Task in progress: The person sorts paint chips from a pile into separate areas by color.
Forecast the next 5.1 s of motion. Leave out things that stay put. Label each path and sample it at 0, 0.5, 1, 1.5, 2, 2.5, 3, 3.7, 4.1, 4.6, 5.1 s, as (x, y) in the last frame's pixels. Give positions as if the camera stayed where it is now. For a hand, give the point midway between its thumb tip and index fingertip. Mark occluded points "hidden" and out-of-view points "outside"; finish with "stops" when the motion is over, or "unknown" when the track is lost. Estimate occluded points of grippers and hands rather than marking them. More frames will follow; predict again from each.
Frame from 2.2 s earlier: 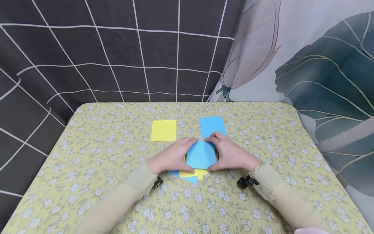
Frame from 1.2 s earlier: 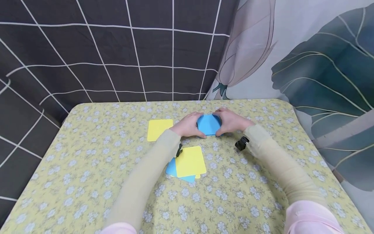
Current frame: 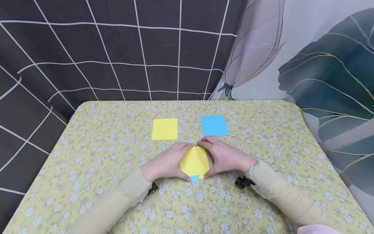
yellow square paint chip: (195, 161) (195, 163) (188, 152) (173, 132) (164, 125) (164, 129) stops
blue square paint chip: (194, 179) (194, 179) (194, 179) (194, 179) (194, 179) (194, 179) (194, 179) (194, 179) (188, 166) stops
left hand: (194, 162) (193, 162) (184, 153) (167, 134) (158, 126) (157, 130) (166, 131) (183, 154) (187, 164) stops
right hand: (203, 161) (202, 164) (197, 152) (184, 132) (174, 124) (173, 129) (178, 124) (190, 136) (196, 153) (197, 168) (197, 167)

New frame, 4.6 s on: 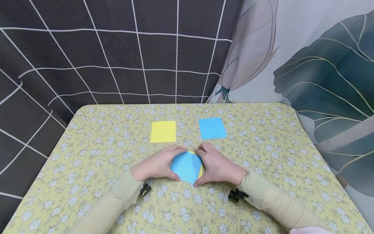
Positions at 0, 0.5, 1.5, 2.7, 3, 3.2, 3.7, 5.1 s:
blue square paint chip: (186, 167) (187, 166) (187, 166) (188, 162) (190, 159) (193, 154) (204, 129) (211, 127)
left hand: (187, 165) (187, 164) (189, 164) (189, 155) (191, 155) (191, 153) (199, 130) (211, 127)
right hand: (195, 169) (195, 169) (193, 168) (193, 166) (197, 160) (199, 155) (208, 131) (217, 127)

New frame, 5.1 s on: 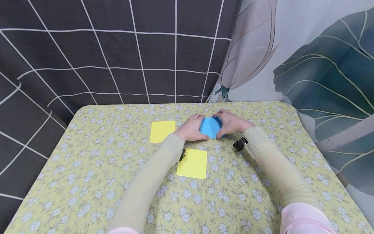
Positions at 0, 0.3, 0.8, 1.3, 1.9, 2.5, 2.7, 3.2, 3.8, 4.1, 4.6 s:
yellow square paint chip: (192, 164) (192, 164) (192, 164) (192, 163) (192, 164) (188, 154) (184, 148) (170, 131) (163, 126) (162, 131) (163, 132)
left hand: (210, 126) (209, 123) (194, 128) (191, 159) (190, 163) (185, 155) (180, 149) (167, 131) (159, 126) (160, 131) (160, 132)
right hand: (217, 126) (214, 121) (211, 126) (201, 157) (200, 166) (197, 155) (192, 149) (179, 130) (171, 125) (170, 130) (169, 132)

